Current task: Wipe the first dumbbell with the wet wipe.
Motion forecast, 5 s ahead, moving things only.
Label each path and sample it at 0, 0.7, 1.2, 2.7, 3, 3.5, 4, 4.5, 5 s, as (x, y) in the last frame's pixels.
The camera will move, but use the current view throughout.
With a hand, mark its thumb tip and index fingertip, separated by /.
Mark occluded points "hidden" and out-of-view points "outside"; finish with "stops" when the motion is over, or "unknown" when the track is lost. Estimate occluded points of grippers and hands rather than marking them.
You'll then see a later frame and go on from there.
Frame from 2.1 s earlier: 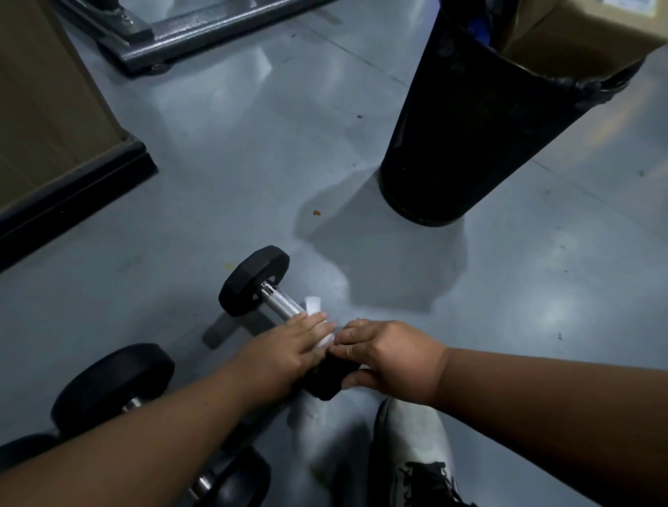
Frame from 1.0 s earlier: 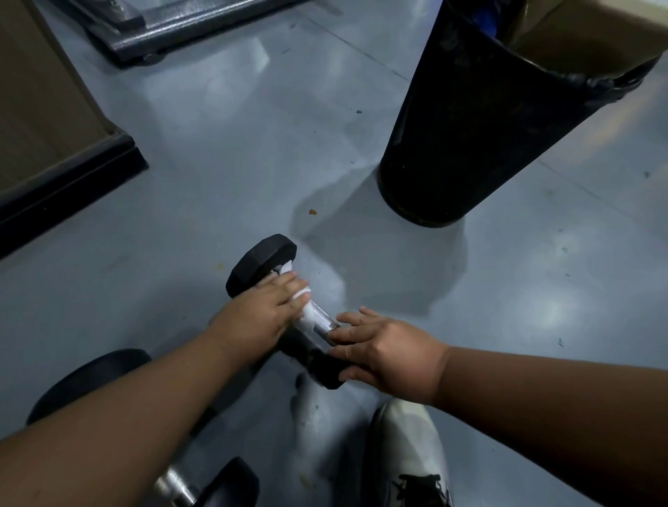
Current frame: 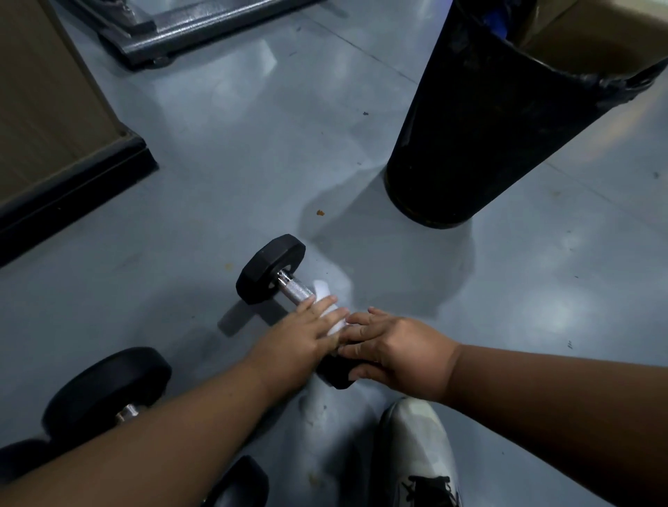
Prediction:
small black dumbbell with chrome handle: (311, 308) (323, 295) (327, 294) stops
white wet wipe: (328, 305) (329, 287) (322, 283) (346, 293) (348, 286) (337, 291) (320, 275) (320, 277) (336, 285)
left hand: (322, 342)/(343, 329) (318, 315)/(334, 300) (312, 293)/(320, 281) (340, 320)/(355, 304) (345, 322)/(356, 302) (333, 310)/(343, 297) (306, 292)/(316, 276) (314, 300)/(321, 284) (346, 332)/(358, 316)
right hand: (349, 369)/(339, 350) (380, 334)/(364, 312) (366, 343)/(358, 326) stops

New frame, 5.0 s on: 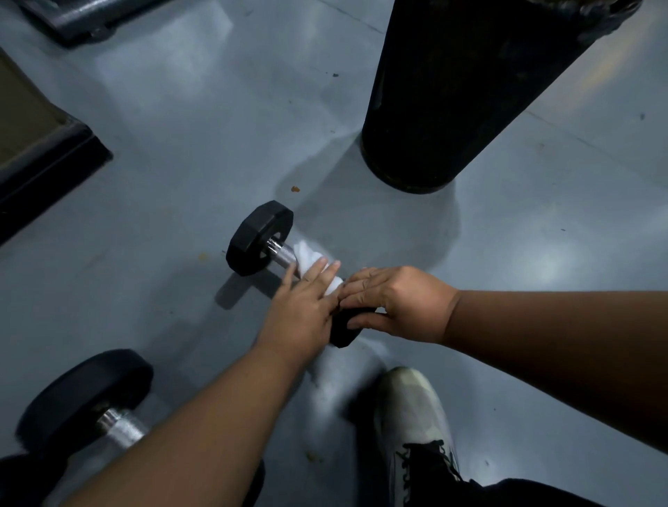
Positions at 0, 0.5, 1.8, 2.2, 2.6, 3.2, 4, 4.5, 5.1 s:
small black dumbbell with chrome handle: (307, 273) (305, 273) (309, 269) (309, 269) (313, 265) (321, 254) stops
white wet wipe: (315, 264) (311, 267) (298, 258) (295, 254) (310, 256) (308, 241) (314, 243) (324, 249) (310, 242)
left hand: (329, 312)/(342, 293) (318, 292)/(328, 279) (307, 274)/(316, 262) (299, 266)/(309, 256) (315, 277)/(330, 266) (312, 253)/(319, 243) (318, 248)/(324, 243) (341, 290)/(353, 276) (318, 249)/(325, 246)
right hand: (351, 318)/(341, 301) (351, 318)/(344, 300) (353, 316)/(346, 296) (352, 317)/(346, 298) (359, 302)/(352, 286) (365, 294)/(359, 270) (363, 292)/(356, 282) stops

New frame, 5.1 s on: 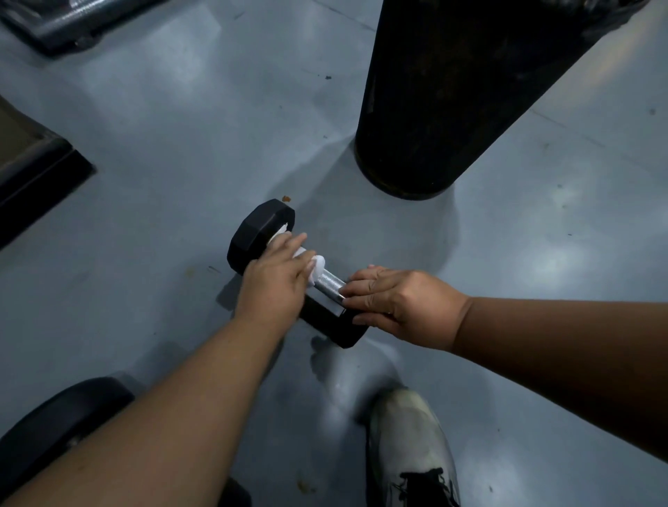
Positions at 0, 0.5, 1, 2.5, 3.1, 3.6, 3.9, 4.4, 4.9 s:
small black dumbbell with chrome handle: (309, 272) (309, 271) (309, 271) (323, 252) (319, 254) (322, 254) (327, 252) (322, 253) (320, 254)
white wet wipe: (300, 256) (303, 258) (312, 262) (327, 244) (323, 246) (323, 250) (324, 248) (313, 238) (324, 245)
left hand: (307, 265)/(316, 260) (316, 274)/(322, 264) (333, 299)/(346, 288) (354, 278)/(363, 272) (350, 280)/(363, 266) (348, 282)/(358, 258) (346, 274)/(360, 256) (338, 268)/(346, 265) (338, 266)/(344, 256)
right hand: (355, 311)/(347, 298) (355, 311)/(347, 296) (355, 313)/(346, 297) (364, 291)/(358, 267) (367, 296)/(358, 274) (361, 294)/(355, 271) stops

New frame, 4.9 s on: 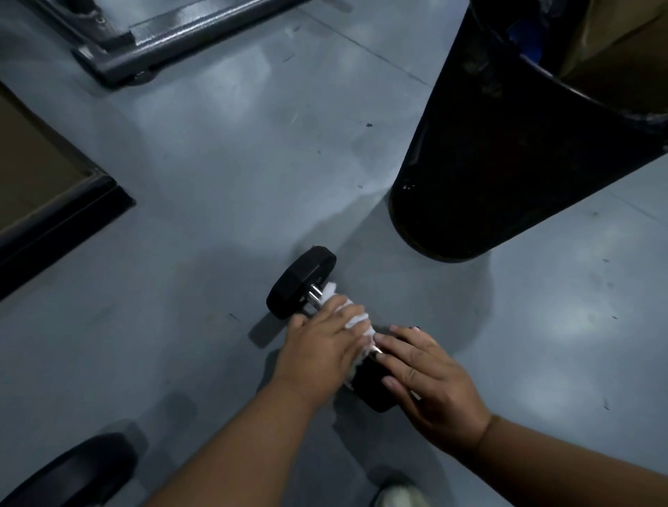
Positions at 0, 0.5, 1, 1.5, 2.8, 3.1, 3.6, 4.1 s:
small black dumbbell with chrome handle: (344, 326) (344, 324) (345, 323) (346, 324) (345, 322) (345, 321) (356, 312) (358, 307)
white wet wipe: (349, 313) (336, 304) (341, 304) (352, 316) (350, 310) (354, 314) (350, 296) (348, 288)
left hand: (362, 338)/(369, 326) (349, 321)/(353, 312) (362, 329)/(371, 322) (364, 364)/(388, 343) (363, 349)/(385, 337) (366, 360)/(389, 344) (375, 320)/(376, 315) (370, 305)/(372, 301)
right hand: (386, 373)/(379, 348) (386, 370)/(379, 349) (387, 369)/(378, 349) (389, 369)/(378, 347) (389, 370)/(377, 349) (390, 370)/(378, 349) (416, 340)/(397, 325) (402, 328)/(398, 337)

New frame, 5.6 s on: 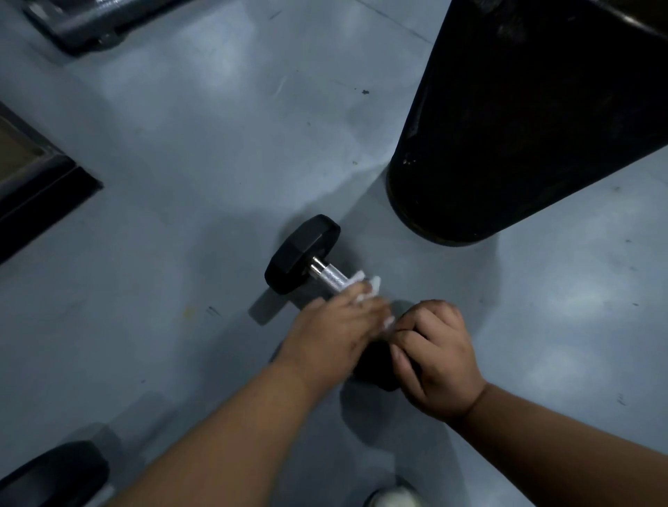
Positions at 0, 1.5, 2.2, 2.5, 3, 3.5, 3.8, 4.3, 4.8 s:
small black dumbbell with chrome handle: (351, 296) (359, 296) (370, 283) (373, 280) (374, 279) (377, 277) (377, 278) (374, 279) (377, 263)
white wet wipe: (366, 291) (352, 281) (380, 280) (376, 269) (377, 269) (382, 271) (370, 269) (374, 273) (386, 256)
left hand: (374, 322)/(390, 306) (372, 305)/(379, 299) (384, 306)/(402, 288) (395, 309)/(404, 298) (398, 305)/(407, 302) (401, 311)/(419, 299) (367, 274)/(373, 259) (368, 268)/(371, 258) (394, 293)/(407, 281)
right hand: (395, 335)/(396, 340) (399, 334)/(399, 339) (428, 301)/(416, 313) (438, 292)/(420, 307) (440, 290)/(421, 303) (440, 289)/(421, 302) (442, 290)/(424, 302) (428, 296)/(421, 306) (424, 275)/(436, 299)

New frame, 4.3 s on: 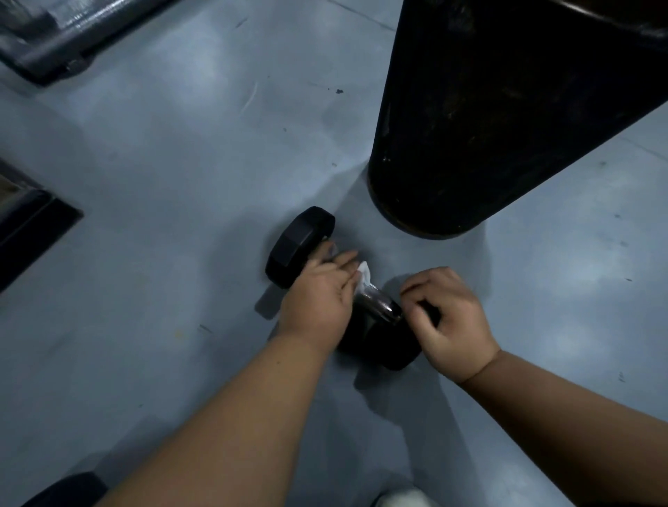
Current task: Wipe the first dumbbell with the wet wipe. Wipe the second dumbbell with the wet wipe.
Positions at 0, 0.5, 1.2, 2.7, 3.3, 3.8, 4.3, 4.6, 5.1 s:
small black dumbbell with chrome handle: (353, 284) (354, 267) (368, 256) (327, 318) stops
white wet wipe: (358, 275) (369, 257) (355, 284) outside outside outside outside outside outside
left hand: (352, 271)/(355, 260) (380, 293)/(392, 280) (352, 296)/(354, 292) unknown
right hand: (410, 294)/(406, 305) (406, 274)/(420, 296) (423, 240)/(439, 265) unknown

